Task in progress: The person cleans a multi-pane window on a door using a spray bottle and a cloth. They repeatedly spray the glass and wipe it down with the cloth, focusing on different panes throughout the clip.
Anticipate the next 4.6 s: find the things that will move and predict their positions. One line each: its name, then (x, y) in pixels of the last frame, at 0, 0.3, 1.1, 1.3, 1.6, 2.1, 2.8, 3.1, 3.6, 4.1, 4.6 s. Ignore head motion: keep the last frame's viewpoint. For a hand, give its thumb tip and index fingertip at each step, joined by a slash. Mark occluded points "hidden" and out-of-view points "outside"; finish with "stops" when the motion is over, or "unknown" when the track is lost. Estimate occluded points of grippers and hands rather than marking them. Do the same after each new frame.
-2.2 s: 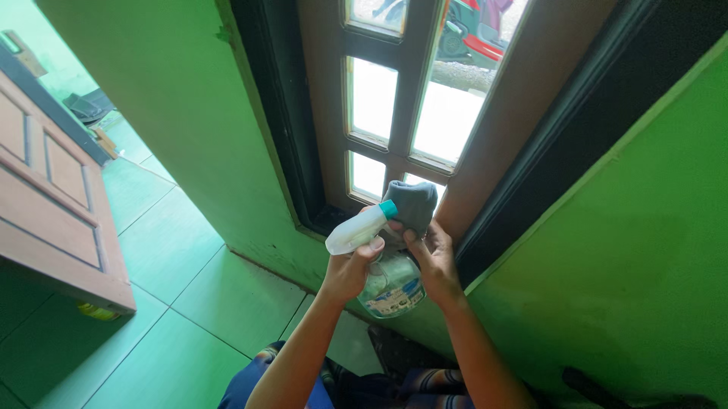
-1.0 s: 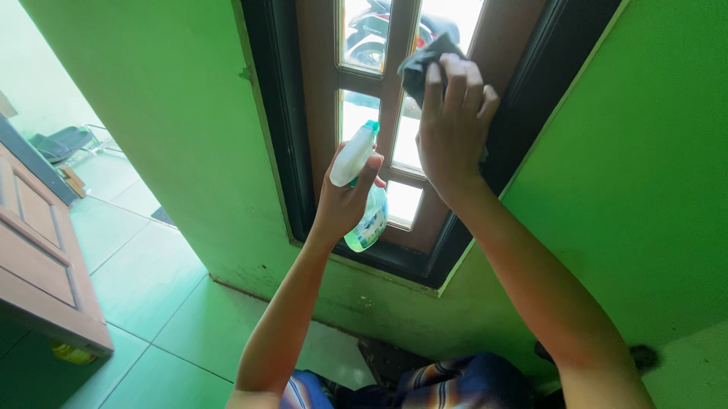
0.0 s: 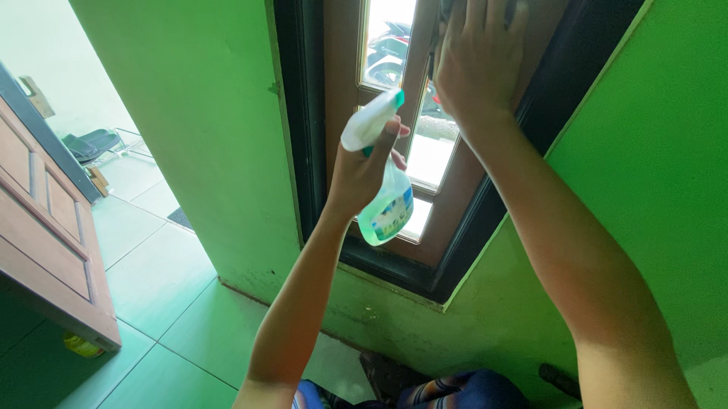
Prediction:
clear spray bottle with teal nozzle: (379, 173) (366, 152) (375, 144) (375, 153) (366, 184) (363, 202) (361, 208) (358, 214) (360, 219) (361, 220) (359, 225)
gray cloth: (446, 23) (429, 132) (444, 81) (452, 22) (439, 90) (438, 85) (440, 60) (420, 165) (431, 106) (438, 71) (427, 126)
left hand: (395, 128)/(400, 120) (371, 103)/(379, 97) (388, 93)/(395, 83) (396, 104)/(399, 95) (390, 141)/(391, 133) (380, 163)/(383, 153) (378, 166)/(380, 157) (376, 174)/(382, 165) (376, 179)/(381, 172) (377, 180)/(381, 171) (379, 186)/(380, 173)
right hand: (443, 38)/(465, 4) (427, 169)/(423, 133) (421, 128)/(435, 75) (431, 79)/(451, 16) (410, 146)/(430, 91) (432, 123)/(444, 75) (419, 122)/(430, 61) (412, 195)/(415, 161) (431, 147)/(426, 107) (426, 112)/(432, 80) (414, 148)/(419, 123)

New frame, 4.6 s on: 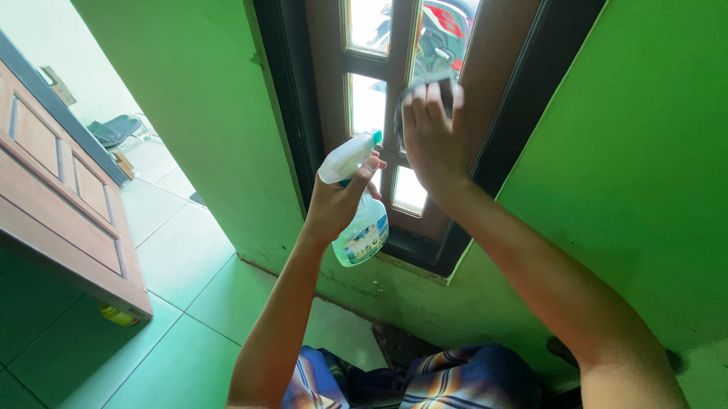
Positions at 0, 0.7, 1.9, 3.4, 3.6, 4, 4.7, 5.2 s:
clear spray bottle with teal nozzle: (356, 203) (366, 203) (360, 212) stops
gray cloth: (427, 98) (435, 51) (423, 86) (430, 84) (422, 150) (432, 73) (427, 70) (433, 61)
left hand: (374, 163)/(377, 149) (379, 162)/(383, 151) (370, 173)/(375, 163) (368, 180)/(373, 171) stops
right hand: (414, 122)/(418, 94) (421, 82)/(427, 51) (413, 107)/(425, 76) (418, 138)/(421, 89) (409, 179)/(413, 145) (427, 120)/(422, 72) (425, 114)/(419, 62) (423, 119)/(425, 67)

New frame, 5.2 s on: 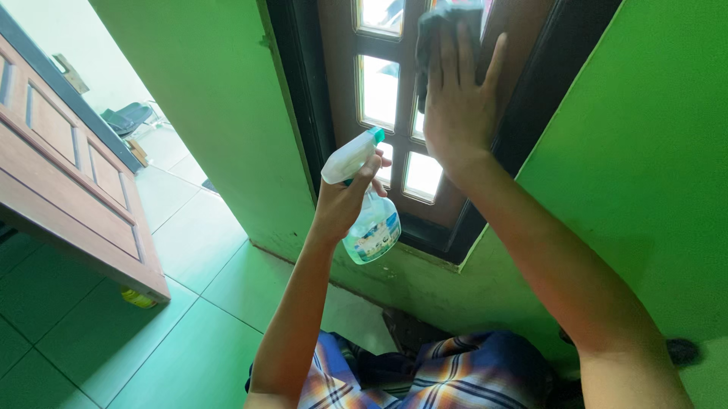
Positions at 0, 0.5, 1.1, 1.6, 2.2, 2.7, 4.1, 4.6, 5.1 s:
clear spray bottle with teal nozzle: (366, 200) (366, 205) (367, 204) (365, 208) (365, 211) (365, 213) (356, 231) (362, 234) (363, 236)
gray cloth: (447, 40) (438, 75) (441, 73) (435, 79) (438, 91) (426, 114) (402, 219) (393, 219) (411, 214)
left hand: (375, 162)/(382, 152) (377, 165)/(383, 155) (379, 166)/(384, 154) (374, 172)/(381, 162) (375, 175)/(380, 166) (373, 177)/(379, 168) (361, 197)/(368, 189) (381, 210)/(385, 202) (376, 209)/(377, 193)
right hand: (435, 102)/(438, 46) (418, 120)/(430, 75) (414, 119)/(440, 74) (398, 118)/(435, 72) (401, 131)/(436, 85) (394, 145)/(429, 101) (412, 207)/(402, 188) (417, 200)/(394, 195) (420, 216)/(404, 196)

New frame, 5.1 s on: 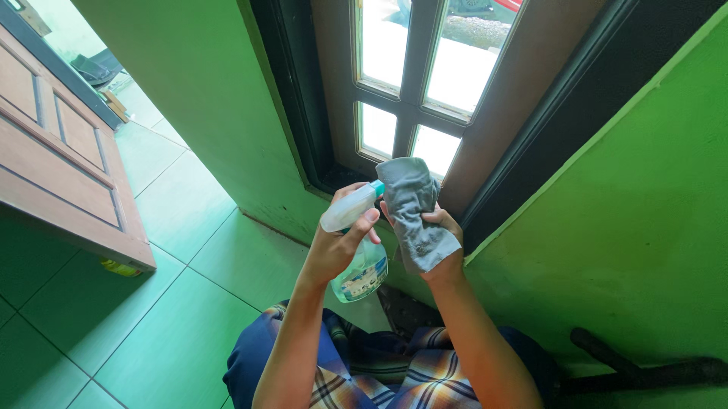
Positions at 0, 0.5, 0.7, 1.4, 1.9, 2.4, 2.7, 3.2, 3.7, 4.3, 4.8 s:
clear spray bottle with teal nozzle: (357, 245) (355, 251) (358, 255) (358, 255) (358, 254) (355, 241) (354, 210) (359, 208) (353, 216) (352, 221) (359, 223)
gray cloth: (416, 212) (397, 220) (403, 215) (405, 208) (419, 213) (422, 222) (468, 188) outside (469, 16) (452, 29) outside
left hand: (374, 213)/(375, 189) (373, 222)/(383, 203) (378, 226)/(386, 207) (369, 222)/(383, 207) (376, 223)/(386, 211) (366, 208)/(371, 199) (369, 184)/(370, 166) (369, 186)/(359, 163) (363, 195)/(361, 182) (355, 196)/(356, 173) (359, 195)/(365, 177)
right hand: (427, 217)/(409, 188) (416, 212)/(397, 205) (405, 213)/(399, 201) (413, 213)/(396, 204) (423, 207)/(412, 197) (426, 212)/(418, 200) (458, 191)/(461, 178) (452, 53)/outside (454, 67)/(469, 23) (448, 81)/(456, 50) (453, 48)/(471, 11)

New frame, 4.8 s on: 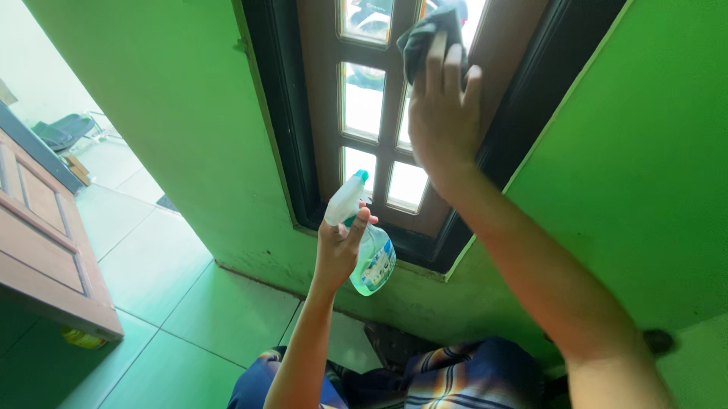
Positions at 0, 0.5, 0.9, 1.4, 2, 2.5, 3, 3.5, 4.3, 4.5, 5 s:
gray cloth: (432, 43) (443, 29) (414, 142) (418, 106) (412, 141) (425, 67) (426, 52) (420, 61) (407, 129) (412, 101) (405, 118)
right hand: (424, 99)/(435, 74) (441, 90)/(449, 70) (414, 166)/(423, 146) (424, 137)/(427, 116) (416, 156)/(424, 140) (426, 104)/(428, 86) (423, 82)/(429, 77) (441, 61)/(439, 49) (404, 149)/(410, 140) (420, 114)/(427, 107) (408, 124)/(415, 114)

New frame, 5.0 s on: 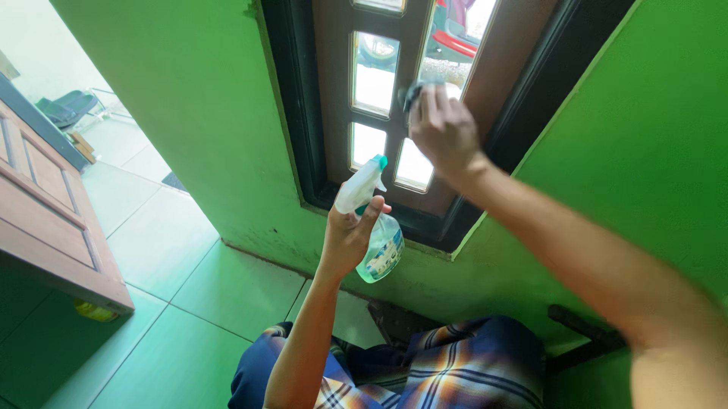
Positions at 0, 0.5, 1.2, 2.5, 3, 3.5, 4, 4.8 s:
gray cloth: (416, 95) (422, 105) (414, 111) (437, 74) (435, 67) (434, 63) (425, 106) (444, 10)
right hand: (420, 101)/(428, 91) (423, 129)/(426, 116) (423, 111)/(428, 109) (465, 38)/(468, 20) (463, 36)/(462, 29) (445, 72)/(448, 66) (433, 90)/(435, 86) (445, 55)/(453, 30)

